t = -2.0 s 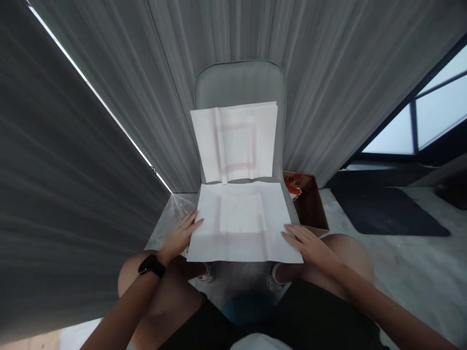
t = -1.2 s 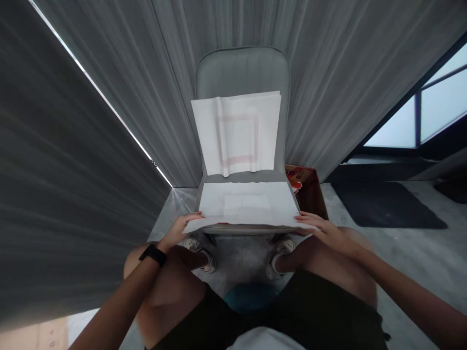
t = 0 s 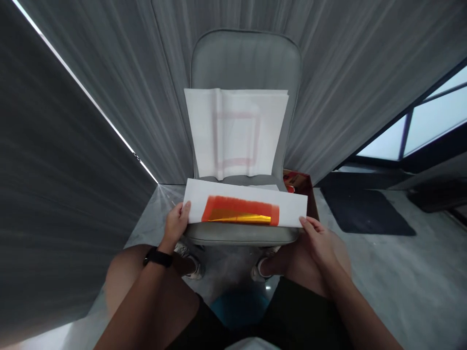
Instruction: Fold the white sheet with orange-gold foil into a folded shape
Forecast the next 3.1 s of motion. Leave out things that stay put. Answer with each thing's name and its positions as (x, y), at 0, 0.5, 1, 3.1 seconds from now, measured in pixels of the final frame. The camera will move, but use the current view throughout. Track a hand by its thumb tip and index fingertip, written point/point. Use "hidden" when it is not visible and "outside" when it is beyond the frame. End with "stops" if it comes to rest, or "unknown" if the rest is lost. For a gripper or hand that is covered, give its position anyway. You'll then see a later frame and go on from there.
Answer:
right hand: (300, 218)/(297, 217) (286, 226)/(285, 233) (289, 217)/(292, 230) unknown

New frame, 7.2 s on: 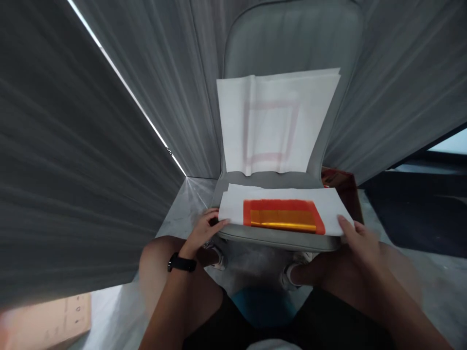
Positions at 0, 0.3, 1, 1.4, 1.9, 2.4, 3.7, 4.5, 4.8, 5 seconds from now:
white paper sheet with orange-gold foil: (282, 214) (278, 216) (272, 215) (273, 218) (274, 214) (274, 218) stops
left hand: (227, 218)/(224, 220) (224, 217)/(220, 220) (219, 215)/(213, 223) (220, 219)/(215, 227) (222, 214)/(218, 221) (222, 220)/(217, 227) (219, 220)/(218, 226) stops

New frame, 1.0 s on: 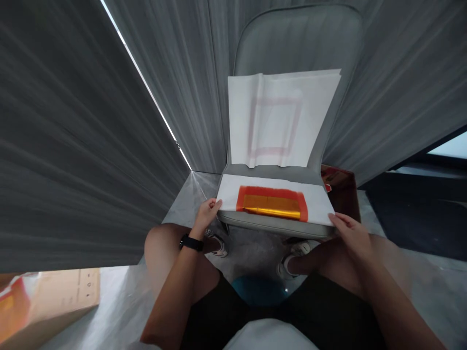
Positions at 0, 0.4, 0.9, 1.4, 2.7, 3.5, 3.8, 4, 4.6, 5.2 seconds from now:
right hand: (329, 216)/(328, 215) (329, 217)/(329, 214) (330, 214)/(333, 209) (333, 215)/(338, 208) (264, 215)/(267, 207) (264, 216)/(266, 206) (264, 217)/(266, 207) (264, 217)/(266, 206) (264, 217)/(267, 206) (292, 220)/(293, 211)

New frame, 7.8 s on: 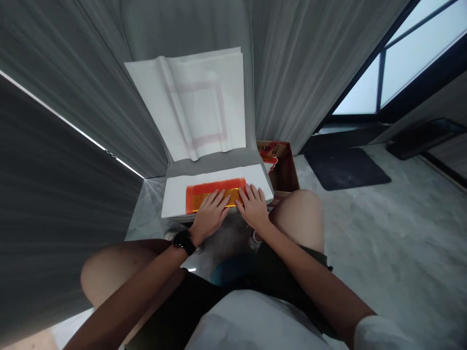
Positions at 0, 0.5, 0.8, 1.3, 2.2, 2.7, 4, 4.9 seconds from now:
left hand: (228, 208)/(230, 196) (201, 198)/(197, 187) (195, 199)/(193, 186) stops
right hand: (236, 200)/(238, 189) (240, 196)/(239, 189) (240, 198)/(240, 190) (242, 199)/(240, 188) (241, 198)/(240, 187) (241, 198)/(240, 187) (243, 197)/(237, 189) (269, 190)/(268, 185)

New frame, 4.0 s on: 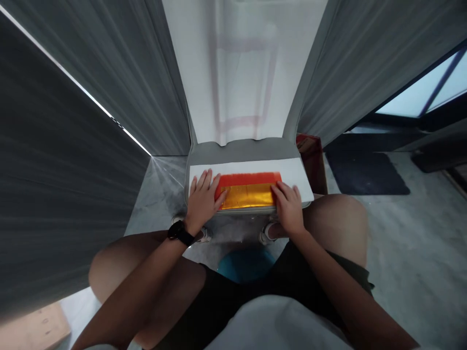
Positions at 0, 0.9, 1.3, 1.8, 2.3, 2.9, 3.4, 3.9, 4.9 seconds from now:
white paper sheet with orange-gold foil: (249, 190) (241, 186) (244, 189) (246, 187) (246, 187) stops
left hand: (225, 191)/(219, 176) (221, 189)/(216, 175) (287, 208)/(282, 189) (241, 217)/(238, 198) (172, 210)/(170, 204) (193, 205)/(188, 208) (192, 200)/(183, 199) (187, 213)/(184, 192) (201, 197)/(191, 200)
right hand: (277, 197)/(269, 186) (306, 192)/(298, 184) (306, 191)/(299, 184) (308, 192)/(302, 186) (309, 191)/(302, 187) (305, 190)/(299, 186) (308, 207)/(305, 192) (301, 209)/(294, 194) (297, 189)/(300, 187)

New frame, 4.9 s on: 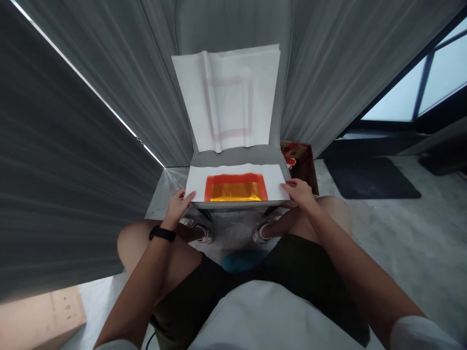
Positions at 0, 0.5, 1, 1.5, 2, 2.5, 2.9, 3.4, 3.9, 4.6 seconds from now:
white paper sheet with orange-gold foil: (236, 187) (233, 173) (229, 148) (231, 159) (238, 171) (240, 175) (238, 196) (235, 201) (243, 191) (231, 171)
left hand: (198, 190)/(191, 194) (187, 178)/(185, 183) (191, 152)/(186, 151) (192, 158)/(186, 151) (194, 166)/(184, 157) (193, 168)/(193, 163) (175, 186)/(180, 188) (193, 184)/(189, 193) (190, 182)/(189, 186) (190, 173)/(183, 169)
right hand: (281, 185)/(284, 184) (284, 167)/(284, 167) (276, 140)/(274, 140) (275, 155)/(270, 156) (282, 158)/(282, 155) (287, 177)/(285, 174) (297, 195)/(290, 194) (282, 199)/(282, 196) (298, 176)/(294, 179) (273, 157)/(271, 158)

